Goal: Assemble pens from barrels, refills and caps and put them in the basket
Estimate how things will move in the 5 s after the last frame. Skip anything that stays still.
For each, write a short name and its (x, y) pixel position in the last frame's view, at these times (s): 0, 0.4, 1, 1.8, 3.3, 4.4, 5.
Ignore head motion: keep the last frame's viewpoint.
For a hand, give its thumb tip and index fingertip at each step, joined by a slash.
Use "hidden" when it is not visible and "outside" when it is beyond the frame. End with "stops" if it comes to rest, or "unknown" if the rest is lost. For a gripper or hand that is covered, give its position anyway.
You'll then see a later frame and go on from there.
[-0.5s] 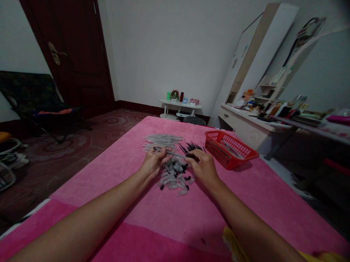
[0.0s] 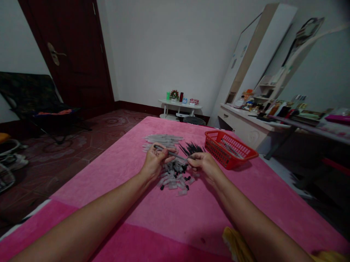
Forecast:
translucent grey pen barrel: (172, 154) (179, 152) (233, 146) hidden hidden hidden hidden
translucent grey pen barrel: hidden hidden hidden (158, 150) (159, 151) (162, 151) (165, 153)
left hand: (170, 150)/(163, 149) (168, 146)/(165, 143) (159, 155)/(163, 153) (158, 154)/(163, 151) (160, 154)/(165, 151) (167, 154)/(172, 152) (169, 155)/(175, 154)
right hand: (187, 161)/(189, 162) (191, 154)/(192, 157) (235, 146)/(239, 147) (196, 163)/(196, 163) (202, 161)/(200, 162) (189, 165)/(186, 164) (185, 166)/(185, 163)

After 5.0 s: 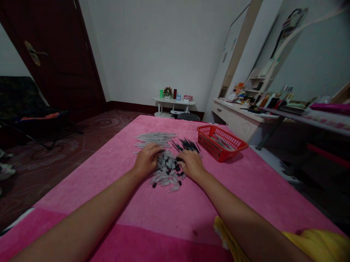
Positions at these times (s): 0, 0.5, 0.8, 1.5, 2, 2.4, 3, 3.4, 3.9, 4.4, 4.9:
translucent grey pen barrel: (156, 151) (159, 151) (160, 153) (162, 155) (164, 155) (163, 154) (164, 154) (164, 154) (164, 155) (163, 155) (148, 141)
left hand: (161, 153)/(166, 151) (161, 154)/(167, 152) (163, 156)/(169, 154) (165, 158)/(170, 156) (166, 159)/(171, 156) (166, 159)/(171, 156) (165, 158)/(170, 156) (165, 159)/(170, 156) (165, 159)/(171, 157) (164, 158)/(170, 156) (152, 141)/(148, 140)
right hand: (178, 163)/(178, 160) (177, 158)/(175, 157) (177, 158)/(176, 157) (178, 157)/(176, 155) (178, 154)/(178, 162) (177, 156)/(179, 162) (178, 156)/(179, 162) (176, 158)/(177, 160) (177, 157)/(178, 161) (177, 156)/(178, 165) (173, 168)/(172, 169)

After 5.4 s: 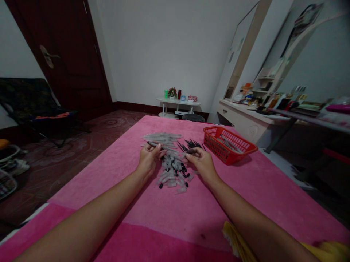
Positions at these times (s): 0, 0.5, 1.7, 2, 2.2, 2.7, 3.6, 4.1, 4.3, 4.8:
translucent grey pen barrel: (159, 148) (164, 151) (172, 154) (172, 152) (174, 154) (225, 132) (233, 139) (176, 146) (175, 149) (174, 151)
clear pen cap: (185, 154) (187, 156) (188, 161) (188, 157) (189, 157) hidden hidden hidden hidden hidden
left hand: (163, 145)/(159, 144) (166, 147)/(161, 147) (172, 152)/(163, 151) (169, 150)/(161, 150) (170, 152)/(161, 151) (158, 148)/(158, 145) (157, 152)/(160, 150) (161, 135)/(170, 137) (157, 133)/(169, 147) (158, 135)/(164, 152)
right hand: (185, 154)/(188, 153) (185, 156)/(187, 153) (188, 153)/(189, 163) (186, 156)/(186, 157) (187, 157)/(185, 160) (229, 137)/(231, 138) (236, 140)/(239, 142) (192, 149)/(191, 150) (190, 150)/(189, 149) (188, 152)/(187, 153)

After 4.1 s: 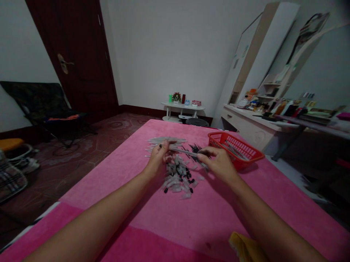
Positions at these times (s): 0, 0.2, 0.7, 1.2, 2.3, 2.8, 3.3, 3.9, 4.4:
translucent grey pen barrel: (182, 151) (181, 154) (180, 156) (240, 144) hidden hidden hidden hidden hidden
left hand: (169, 141)/(176, 143) (164, 138)/(175, 152) (165, 140)/(170, 157) (159, 154)/(159, 155) (167, 156)/(169, 156) (168, 158)/(171, 157) stops
right hand: (198, 155)/(197, 156) (196, 156)/(195, 155) (194, 158)/(193, 159) (249, 147)/(253, 150) (200, 165)/(197, 165) (190, 176)/(190, 174) (201, 164)/(196, 161) (205, 162)/(205, 162) (199, 162)/(195, 161)

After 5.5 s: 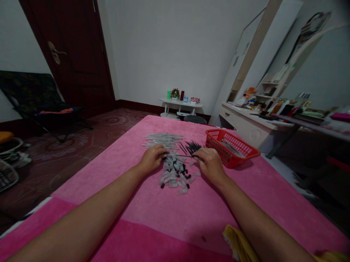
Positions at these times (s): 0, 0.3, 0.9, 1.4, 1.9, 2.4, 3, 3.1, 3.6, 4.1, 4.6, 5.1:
translucent grey pen barrel: (162, 153) (167, 155) (159, 148) (163, 151) (168, 155) (170, 156) (172, 157) stops
small pen tip: hidden hidden (187, 169) (187, 166) (188, 160) (188, 160) (186, 160) (186, 160) hidden hidden hidden hidden
left hand: (166, 155)/(171, 155) (169, 156)/(174, 156) (163, 149)/(166, 148) (170, 153)/(172, 152) (174, 158)/(177, 157) (175, 159)/(177, 159) (175, 161)/(179, 160) stops
right hand: (197, 158)/(192, 157) (192, 156)/(190, 153) (188, 168)/(187, 168) (188, 166)/(187, 166) (189, 160)/(189, 158) (190, 160)/(188, 159) (190, 160)/(187, 160) (190, 160)/(188, 162) (188, 159)/(189, 163) stops

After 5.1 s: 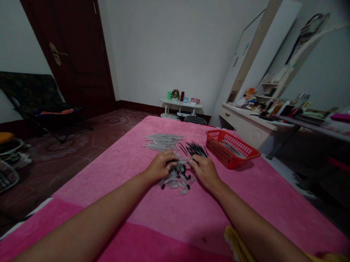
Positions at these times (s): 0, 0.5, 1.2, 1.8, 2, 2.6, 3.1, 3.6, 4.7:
translucent grey pen barrel: (174, 160) (174, 160) (159, 146) (161, 148) (162, 148) (166, 151) (170, 153) (172, 154) (162, 149)
clear pen cap: hidden hidden hidden (192, 179) (190, 172) (189, 160) (190, 159) (192, 158) (194, 159)
left hand: (177, 163)/(181, 162) (176, 161)/(179, 161) (165, 145)/(160, 143) (167, 147)/(162, 144) (168, 147)/(163, 146) (171, 149)/(164, 147) (172, 150)/(165, 149) (173, 151)/(165, 152) (169, 148)/(162, 149)
right hand: (190, 160)/(190, 166) (190, 159)/(191, 167) (188, 175)/(190, 174) (192, 181)/(191, 178) (191, 173)/(191, 172) (188, 158)/(190, 157) (190, 159)/(189, 157) (192, 157)/(190, 156) (193, 159)/(193, 158)

